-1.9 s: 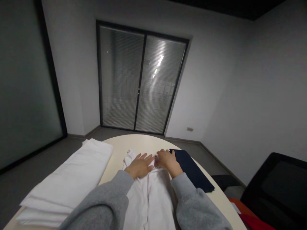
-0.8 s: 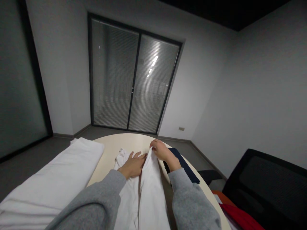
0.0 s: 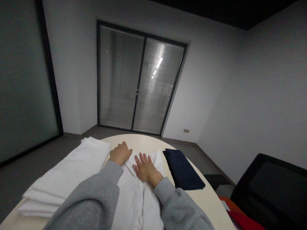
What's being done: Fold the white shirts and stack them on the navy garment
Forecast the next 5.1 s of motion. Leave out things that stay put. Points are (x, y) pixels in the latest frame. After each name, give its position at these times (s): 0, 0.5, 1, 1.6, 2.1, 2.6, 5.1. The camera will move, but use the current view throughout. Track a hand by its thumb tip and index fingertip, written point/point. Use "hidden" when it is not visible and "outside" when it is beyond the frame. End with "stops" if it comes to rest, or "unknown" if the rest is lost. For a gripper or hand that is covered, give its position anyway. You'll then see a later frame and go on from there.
white button-up shirt: (139, 197) (138, 198) (136, 201) (137, 203) (140, 203) (140, 204) (139, 219)
left hand: (131, 149)/(125, 146) (128, 165)/(129, 158) (120, 159)/(123, 156) (136, 145)/(133, 142) (137, 157)/(140, 150) (135, 149)/(134, 144) outside
right hand: (133, 166)/(135, 157) (129, 169)/(134, 172) (130, 167)/(131, 161) (131, 163)/(138, 151) (139, 159)/(140, 154) (142, 157)/(141, 150) (128, 166)/(130, 155)

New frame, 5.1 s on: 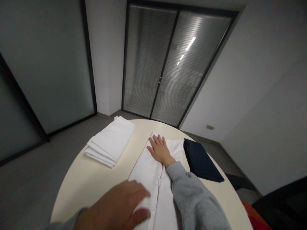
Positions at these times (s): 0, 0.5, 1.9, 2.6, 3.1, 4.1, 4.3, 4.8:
white button-up shirt: (156, 185) (158, 185) (152, 189) (157, 179) (157, 179) (153, 176) (155, 171) (150, 193)
left hand: (146, 219)/(154, 204) (151, 194)/(155, 169) (160, 152)/(164, 145) (165, 139)/(165, 140) (177, 151)/(178, 148) (153, 134)/(154, 134) (157, 127)/(157, 125) (137, 161)/(138, 164)
right hand: (150, 145)/(151, 137) (155, 142)/(159, 136) (166, 156)/(169, 148) (165, 153)/(172, 147) (166, 156)/(173, 150) (174, 139)/(174, 139) (177, 135)/(177, 136) (180, 184)/(172, 172)

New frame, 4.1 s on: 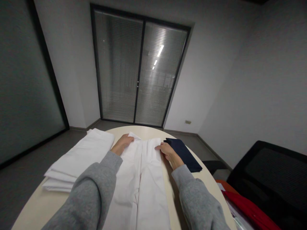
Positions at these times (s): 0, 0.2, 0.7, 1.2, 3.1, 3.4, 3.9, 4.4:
white button-up shirt: (139, 185) (140, 180) (133, 208) (133, 210) outside (134, 216) (133, 212) (135, 213)
left hand: (134, 140)/(134, 140) (136, 132)/(136, 131) (115, 176)/(117, 179) (114, 184)/(128, 172) outside (105, 215)/(106, 184) (99, 223)/(108, 206) outside/(128, 221)
right hand: (155, 141)/(156, 141) (156, 137)/(157, 138) (164, 187)/(154, 176) (163, 192)/(149, 177) outside (164, 210)/(161, 201) (163, 208)/(162, 194) (160, 223)/(157, 199)

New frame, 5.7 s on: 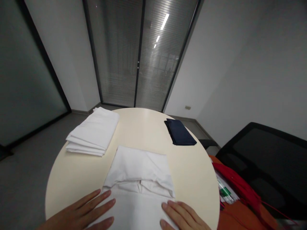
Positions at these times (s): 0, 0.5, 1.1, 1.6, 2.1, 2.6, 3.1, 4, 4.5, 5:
white button-up shirt: (139, 190) (139, 190) (141, 182) (140, 178) (139, 183) (141, 181) (149, 180) (137, 189) (139, 177) (139, 161)
left hand: (94, 228)/(110, 221) (88, 218)/(113, 209) (111, 191)/(114, 190) (109, 189)/(117, 166) (117, 183)/(124, 172) (124, 167)/(126, 162) (141, 170)/(146, 157) (139, 173)/(148, 161) (125, 215)/(145, 187) (128, 160)/(134, 140)

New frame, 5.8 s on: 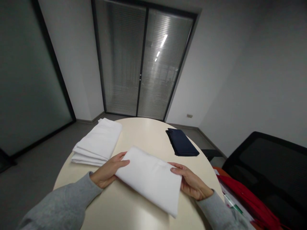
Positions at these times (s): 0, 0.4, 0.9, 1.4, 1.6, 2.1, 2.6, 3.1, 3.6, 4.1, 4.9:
white button-up shirt: (151, 178) (150, 169) (157, 164) (198, 123) (204, 119) (186, 139) (183, 139) (179, 139) (182, 140) stops
left hand: (133, 161)/(134, 155) (134, 158)/(132, 151) (134, 155)/(130, 149) (138, 158)/(134, 151) (140, 158)/(136, 151) (141, 164)/(138, 154) (142, 169)/(140, 159) (151, 164)/(149, 162) (174, 130)/(167, 124) (173, 133)/(171, 126) (176, 135)/(177, 131)
right hand: (170, 170)/(166, 165) (168, 166)/(162, 161) (175, 165)/(172, 156) (206, 128)/(208, 122) (206, 124)/(208, 120) (185, 144)/(189, 141) unknown

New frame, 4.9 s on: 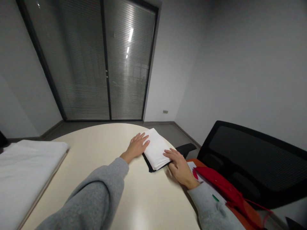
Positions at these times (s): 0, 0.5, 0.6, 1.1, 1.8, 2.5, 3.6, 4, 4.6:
white button-up shirt: (157, 149) (154, 152) (153, 151) (151, 149) (156, 148) stops
white shirt: (26, 178) (26, 178) (26, 178) (26, 178) (11, 180) hidden (99, 191) (100, 213) (114, 214)
left hand: (148, 142)/(149, 136) (147, 142)/(147, 136) (147, 141)/(146, 136) (139, 146)/(138, 139) (44, 185)/(40, 164) unknown

